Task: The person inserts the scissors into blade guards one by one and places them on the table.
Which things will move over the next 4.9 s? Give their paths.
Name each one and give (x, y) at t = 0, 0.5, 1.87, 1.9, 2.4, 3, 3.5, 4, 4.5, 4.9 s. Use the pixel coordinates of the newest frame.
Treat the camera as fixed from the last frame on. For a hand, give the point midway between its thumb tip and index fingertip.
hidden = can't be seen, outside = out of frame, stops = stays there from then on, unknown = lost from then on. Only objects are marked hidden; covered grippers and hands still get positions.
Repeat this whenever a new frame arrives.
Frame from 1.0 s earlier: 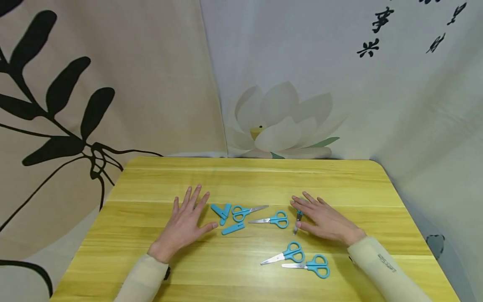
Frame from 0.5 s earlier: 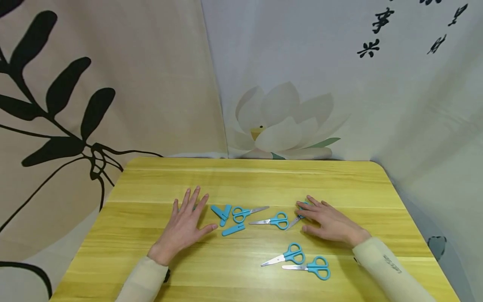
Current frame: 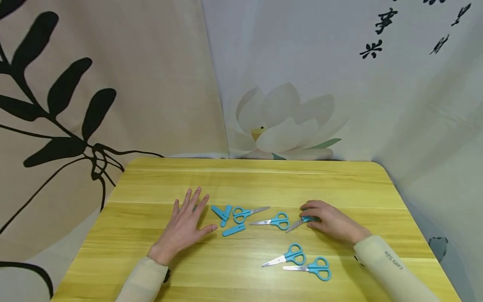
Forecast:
blue-handled scissors: (304, 221) (309, 219) (309, 217) (308, 217) (296, 219) (284, 220) (274, 220) (271, 221) stops
blue blade guard: (220, 213) (220, 213) (219, 215) (219, 215) (225, 214) (229, 216) (233, 220) (234, 221) (236, 221) (238, 222)
left hand: (209, 210) (215, 211) (220, 217) (220, 217) (225, 216) (229, 218) (233, 220) (236, 222) stops
right hand: (299, 220) (304, 220) (302, 217) (302, 217) (292, 220) (280, 221) (271, 222) (267, 223) stops

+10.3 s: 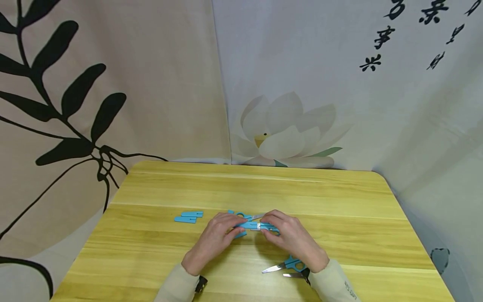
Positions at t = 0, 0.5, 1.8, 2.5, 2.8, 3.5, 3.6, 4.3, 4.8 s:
blue-handled scissors: (262, 226) (261, 227) (262, 228) (261, 228) (262, 228) (263, 229) (264, 228) (307, 206) (310, 203)
blue blade guard: (246, 226) (246, 226) (247, 226) (247, 227) (248, 227) (249, 228) (250, 227) (294, 205) (297, 202)
left hand: (242, 226) (242, 226) (244, 227) (244, 228) (245, 229) (247, 229) (248, 229) (224, 219) (209, 217)
right hand: (256, 227) (256, 228) (256, 228) (255, 228) (256, 229) (258, 230) (259, 229) (302, 207) (304, 204)

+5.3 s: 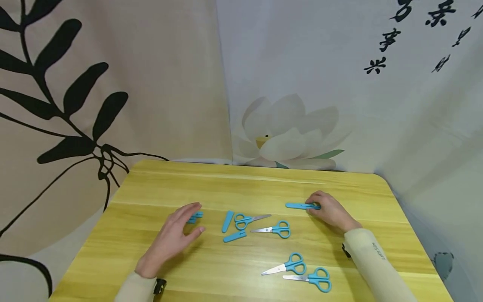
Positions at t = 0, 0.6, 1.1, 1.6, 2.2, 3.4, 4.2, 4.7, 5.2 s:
blue-handled scissors: (274, 230) (274, 230) (273, 230) (274, 230) (278, 226) (291, 222) (286, 224) (280, 222) (275, 223)
blue blade guard: (189, 221) (189, 221) (189, 221) (189, 221) (186, 221) (181, 228) (192, 221) (207, 222) (219, 221)
left hand: (198, 217) (187, 217) (180, 219) (175, 221) (186, 223) (182, 230) (194, 222) (209, 222) (220, 220)
right hand: (302, 207) (291, 217) (268, 231) (267, 232) (273, 227) (285, 225) (281, 226) (275, 224) (270, 224)

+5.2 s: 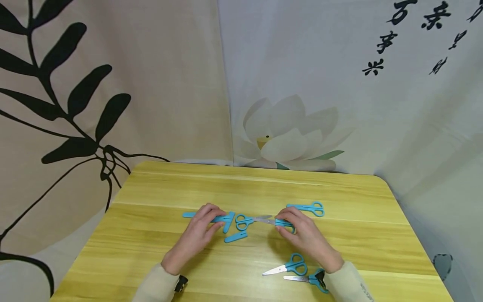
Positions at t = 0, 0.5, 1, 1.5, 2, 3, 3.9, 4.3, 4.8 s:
blue-handled scissors: (276, 222) (271, 221) (269, 221) (269, 221) (269, 222) (267, 222) stops
blue blade guard: (222, 219) (230, 219) (234, 220) (236, 222) (237, 222) (241, 221) (243, 222) stops
left hand: (221, 220) (229, 220) (234, 221) (237, 224) (238, 224) (241, 223) stops
right hand: (271, 224) (266, 224) (264, 224) (264, 224) (263, 223) (260, 223) stops

